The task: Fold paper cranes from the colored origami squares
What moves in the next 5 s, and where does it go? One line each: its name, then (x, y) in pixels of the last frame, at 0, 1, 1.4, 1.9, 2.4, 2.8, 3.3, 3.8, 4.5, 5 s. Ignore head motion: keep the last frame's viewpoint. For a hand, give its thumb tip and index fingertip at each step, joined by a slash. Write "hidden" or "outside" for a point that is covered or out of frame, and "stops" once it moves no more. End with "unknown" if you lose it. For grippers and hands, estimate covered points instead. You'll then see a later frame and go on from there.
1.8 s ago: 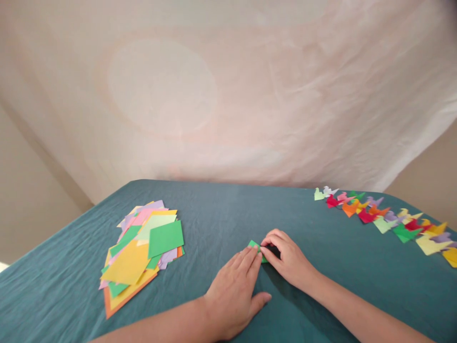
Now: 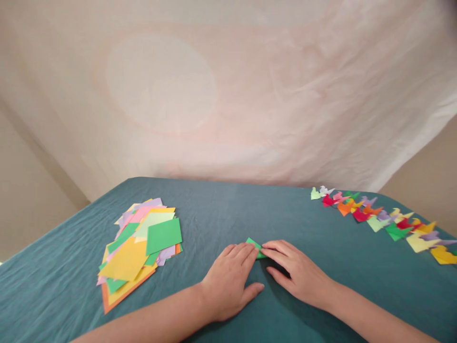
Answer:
right hand: (273, 267)/(259, 254) (271, 273)/(260, 257) (268, 277)/(258, 256) (267, 280)/(257, 260) (268, 280)/(258, 261) (277, 272)/(269, 262) (279, 267)/(273, 261) (278, 268)/(262, 259) (279, 266)/(262, 261) (290, 265)/(273, 265)

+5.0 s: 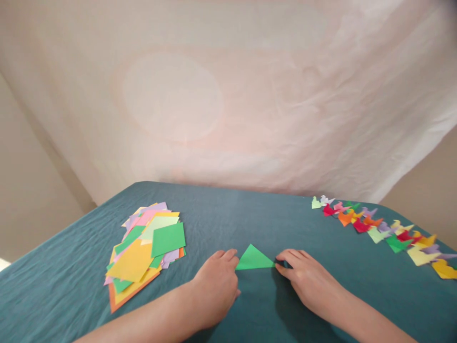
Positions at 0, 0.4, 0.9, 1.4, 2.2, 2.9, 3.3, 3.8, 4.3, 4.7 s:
green origami paper: (253, 259) (255, 256) (255, 255) (261, 243) (265, 243) (269, 236) (269, 236) (263, 238) (261, 230) (262, 226)
left hand: (243, 294)/(235, 283) (254, 270)/(248, 245) (253, 271)/(252, 248) (257, 249)/(255, 239) (257, 244)/(257, 246) (255, 239)/(252, 246) (256, 239)/(252, 246) (257, 245)/(251, 250) (253, 235)/(250, 241) (248, 226)/(248, 235)
right hand: (291, 272)/(275, 272) (270, 262)/(263, 243) (263, 261)/(259, 242) (268, 249)/(264, 239) (273, 239)/(270, 241) (271, 240)/(269, 237) (269, 244)/(267, 241) (267, 246)/(263, 239) (273, 239)/(271, 231) (277, 234)/(272, 230)

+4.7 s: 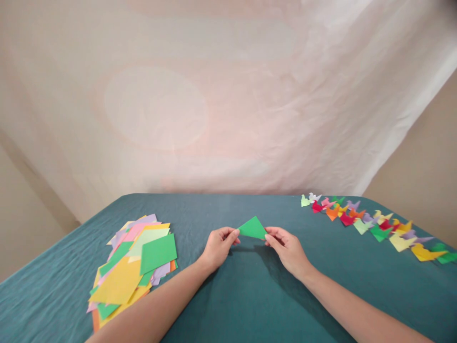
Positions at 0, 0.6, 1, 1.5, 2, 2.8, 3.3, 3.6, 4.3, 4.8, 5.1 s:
green origami paper: (253, 229) (248, 234) (249, 235) (252, 238) (257, 245) (260, 255) (256, 247) (258, 250) (256, 248) (261, 250) (258, 241)
left hand: (239, 231)/(240, 240) (245, 243)/(245, 225) (246, 245)/(248, 225) (246, 244)/(250, 227) (244, 248)/(256, 251) (257, 265)/(257, 257) (253, 253)/(253, 258) (255, 261)/(259, 256) (252, 252)/(247, 261) (262, 272)/(265, 243) (269, 287)/(266, 248)
right hand: (268, 236)/(263, 232) (265, 241)/(262, 233) (265, 242)/(262, 233) (266, 243)/(262, 235) (276, 245)/(263, 242) (273, 258)/(267, 263) (270, 256)/(267, 260) (267, 259)/(258, 258) (266, 248)/(268, 260) (263, 242)/(264, 249) (264, 241)/(265, 249)

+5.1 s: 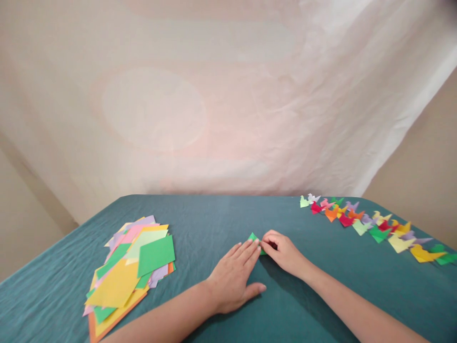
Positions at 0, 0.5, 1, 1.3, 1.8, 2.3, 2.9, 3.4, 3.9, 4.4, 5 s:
left hand: (266, 290)/(265, 250) (266, 290)/(264, 252) (264, 288)/(262, 252) (264, 289)/(262, 253) (264, 289)/(263, 253) (264, 288)/(262, 254) (265, 288)/(262, 254) (264, 287)/(261, 254) (262, 278)/(260, 252) (262, 277)/(261, 251) (262, 273)/(262, 249)
right hand: (263, 243)/(264, 251) (262, 246)/(256, 243) (261, 247)/(254, 248) (261, 248)/(254, 250) (262, 249)/(254, 248) (262, 249)/(253, 247) (260, 249)/(250, 244) (260, 247)/(251, 246) (266, 245)/(256, 241) (273, 266)/(263, 254) (267, 272)/(258, 253)

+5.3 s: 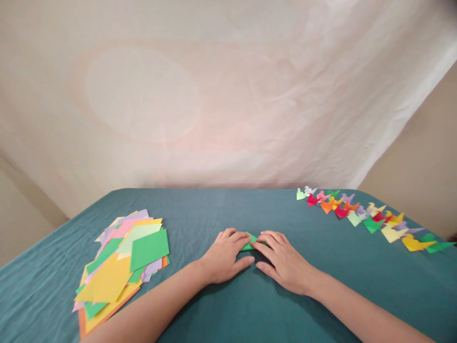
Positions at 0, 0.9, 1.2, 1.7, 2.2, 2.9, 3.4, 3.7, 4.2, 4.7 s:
right hand: (259, 265)/(251, 245) (259, 269)/(251, 249) (261, 273)/(251, 253) (259, 270)/(252, 253) (263, 259)/(259, 253) (275, 253)/(272, 250) (270, 258)/(253, 249) stops

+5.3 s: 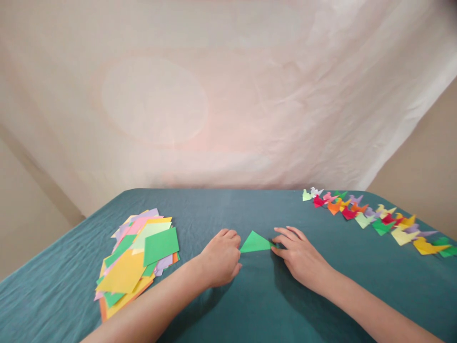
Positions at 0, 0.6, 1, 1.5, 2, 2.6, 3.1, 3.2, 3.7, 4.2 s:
left hand: (244, 268)/(236, 261) (246, 258)/(236, 254) (250, 257)/(246, 235) (252, 262)/(255, 239) (242, 241)/(256, 228) (247, 249)/(254, 245) (249, 248)/(251, 251) (250, 244)/(249, 251) (254, 249)/(258, 234) (272, 292)/(269, 251)
right hand: (283, 252)/(271, 254) (290, 249)/(274, 245) (263, 244)/(256, 221) (266, 248)/(260, 252) (272, 251)/(264, 253) (273, 250)/(270, 251) (272, 243)/(272, 252) (272, 241)/(274, 252) (268, 239)/(269, 246) (269, 238)/(269, 244)

